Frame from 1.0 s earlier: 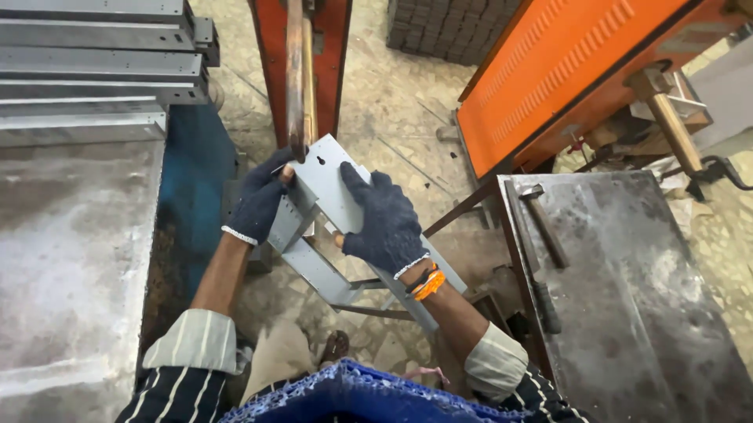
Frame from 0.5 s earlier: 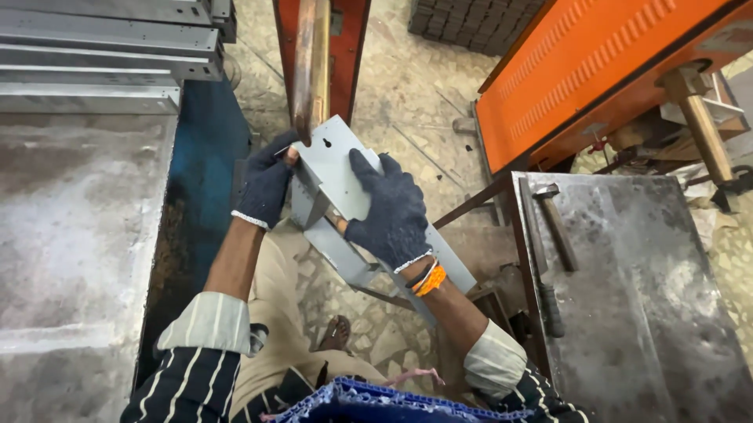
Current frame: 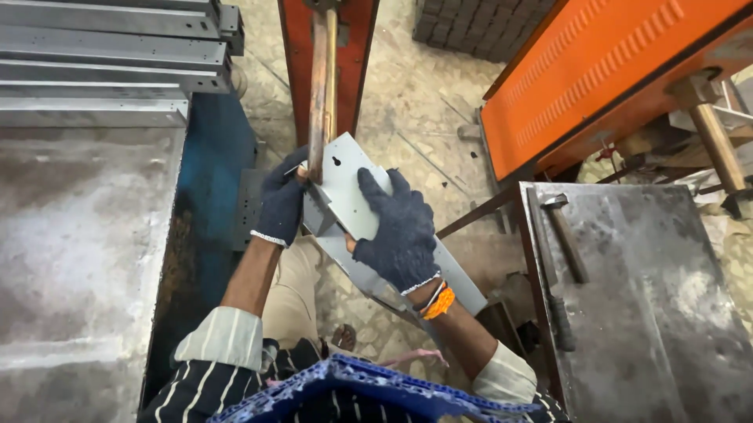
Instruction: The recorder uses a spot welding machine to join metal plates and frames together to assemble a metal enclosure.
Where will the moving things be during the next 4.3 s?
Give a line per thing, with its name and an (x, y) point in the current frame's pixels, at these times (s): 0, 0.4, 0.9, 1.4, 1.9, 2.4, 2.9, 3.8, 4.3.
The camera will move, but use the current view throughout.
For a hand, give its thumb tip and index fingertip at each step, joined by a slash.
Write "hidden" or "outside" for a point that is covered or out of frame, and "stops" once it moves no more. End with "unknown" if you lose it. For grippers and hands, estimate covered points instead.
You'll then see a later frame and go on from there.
grey sheet metal enclosure: (379, 230) (377, 231) (377, 236) (379, 237) (380, 233) (378, 238) (373, 220) (382, 218) (401, 207)
left hand: (307, 168)/(312, 151) (307, 167)/(313, 153) (309, 168)/(312, 155) (348, 196)/(308, 155) (343, 193)/(313, 160) (345, 192)/(310, 160) (341, 178)/(304, 147) (341, 202)/(309, 153) (354, 206)/(312, 173)
right hand: (350, 241)/(362, 172) (349, 243)/(361, 174) (350, 251)/(364, 178) (351, 251)/(366, 178) (350, 247)/(366, 176) (350, 249)/(364, 177) (342, 231)/(356, 162) (357, 236)/(367, 166) (385, 227)/(372, 164)

